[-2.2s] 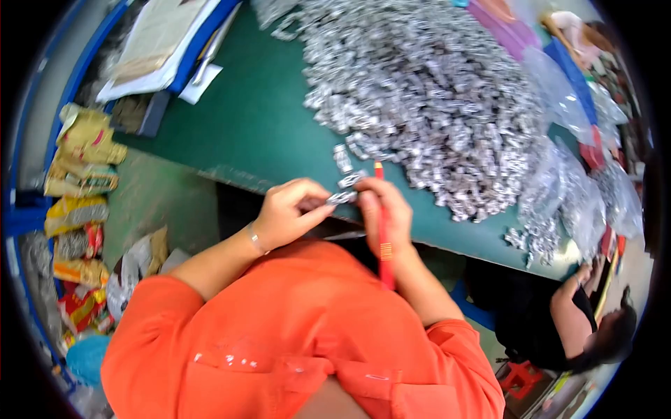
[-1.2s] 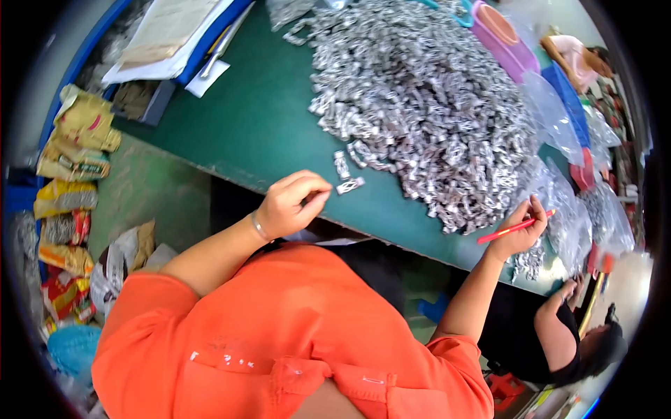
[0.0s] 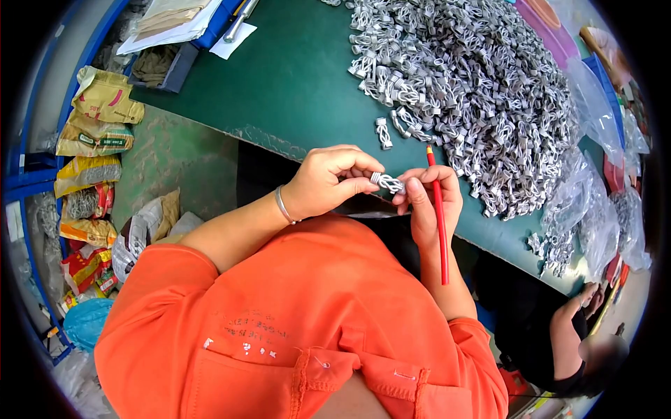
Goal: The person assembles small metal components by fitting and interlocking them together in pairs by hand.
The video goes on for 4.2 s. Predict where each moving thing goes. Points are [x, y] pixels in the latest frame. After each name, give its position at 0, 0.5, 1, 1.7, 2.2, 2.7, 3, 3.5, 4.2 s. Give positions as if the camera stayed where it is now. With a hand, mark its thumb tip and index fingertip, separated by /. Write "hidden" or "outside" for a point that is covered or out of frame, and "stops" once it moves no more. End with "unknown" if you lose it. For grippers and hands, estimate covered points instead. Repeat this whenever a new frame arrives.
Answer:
red pencil: [439, 215] [435, 222] [434, 222] [399, 162] [476, 119] [551, 11] [419, 123] [459, 194] [458, 218]
small silver openwork metal part: [387, 183] [393, 185] [381, 199] hidden hidden hidden hidden hidden hidden
small silver openwork metal part: hidden hidden hidden hidden hidden hidden hidden [388, 156] [415, 184]
left hand: [368, 183]/[376, 171] [372, 194]/[378, 178] [359, 203]/[362, 189] [356, 183]/[359, 173] [347, 131]/[348, 129] [339, 126]/[339, 124] [354, 133]/[354, 104] [379, 158]/[385, 136] [394, 186]/[405, 165]
right hand: [413, 178]/[423, 176] [399, 198]/[432, 190] [388, 216]/[424, 205] [386, 151]/[395, 144] [436, 104]/[452, 109] outside [402, 120]/[404, 93] [450, 176]/[456, 174] [438, 186]/[450, 188]

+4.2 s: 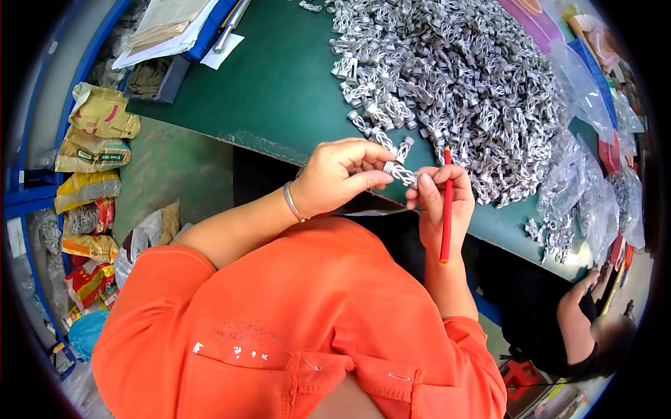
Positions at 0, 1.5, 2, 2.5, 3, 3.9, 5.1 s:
red pencil: [447, 204] [413, 173] [436, 210] [426, 211] [412, 178] [418, 201] [422, 210]
small silver openwork metal part: [404, 149] [406, 150] [397, 182] [370, 195] [387, 152] [366, 198] hidden
small silver openwork metal part: hidden hidden [386, 144] [386, 144] [386, 144] [386, 144] [379, 183]
left hand: [381, 178]/[390, 157] [352, 203]/[361, 188] [374, 186]/[383, 167] [357, 207]/[360, 190] [356, 175]/[360, 152] [345, 199]/[349, 187] [354, 183]/[361, 167]
right hand: [424, 175]/[436, 176] [398, 169]/[411, 166] [419, 183]/[433, 185] [401, 193]/[425, 201] [389, 165]/[410, 168] [400, 179]/[416, 187] [392, 193]/[422, 198]

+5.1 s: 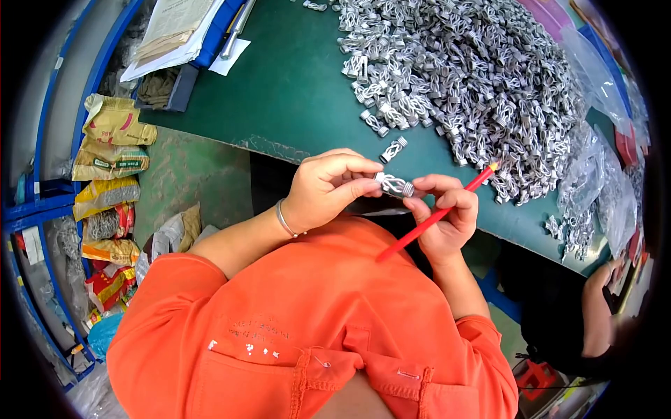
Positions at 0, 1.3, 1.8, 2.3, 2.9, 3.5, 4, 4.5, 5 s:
red pencil: [438, 213] [428, 204] [396, 132] [451, 181] [437, 205] [444, 210] [414, 185] [428, 201] [426, 202]
small silver openwork metal part: [393, 150] [386, 184] hidden hidden hidden hidden hidden hidden hidden
small silver openwork metal part: hidden hidden hidden [374, 148] [400, 176] [406, 183] [383, 169] [393, 185] [392, 185]
left hand: [369, 186]/[376, 170] [369, 191]/[375, 171] [360, 171]/[365, 145] [375, 157]/[378, 135] [380, 182]/[388, 166] [385, 188]/[386, 174] [362, 197]/[366, 183] [375, 192]/[380, 183] [374, 195]/[379, 186]
right hand: [408, 196]/[439, 200] [398, 196]/[425, 196] [385, 128]/[391, 104] [435, 164]/[446, 164] [413, 184]/[434, 186] [414, 198]/[446, 199] [393, 179]/[407, 178] [406, 186]/[427, 184] [404, 187]/[424, 186]

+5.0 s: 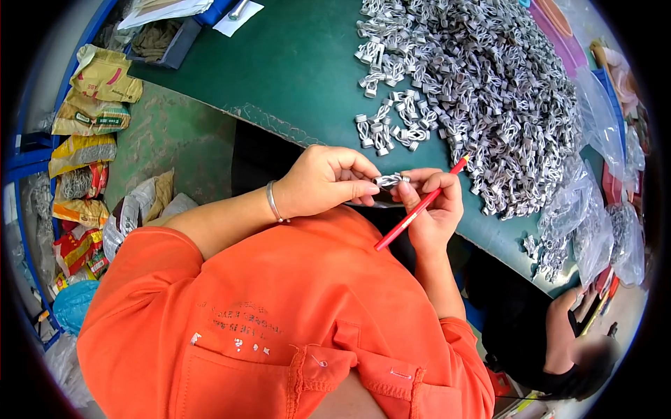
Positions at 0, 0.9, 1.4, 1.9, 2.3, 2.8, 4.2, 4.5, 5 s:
red pencil: [423, 203] [434, 204] [438, 212] [418, 207] [433, 211] [553, 238] [574, 178] [596, 189] [454, 195]
left hand: [371, 187]/[377, 179] [368, 182]/[367, 179] [370, 180]/[367, 178] [367, 182]/[367, 178] [368, 180]/[373, 165] [366, 158]/[372, 160] [359, 160]/[365, 161] [357, 162]/[361, 160] [368, 152]/[374, 145]
right hand: [402, 184]/[423, 187] [426, 173]/[432, 154] [400, 180]/[407, 187] [407, 169]/[410, 162] [409, 178]/[423, 173] [567, 206]/[575, 221] [579, 172]/[587, 170] [606, 182]/[608, 188] [452, 174]/[460, 172]

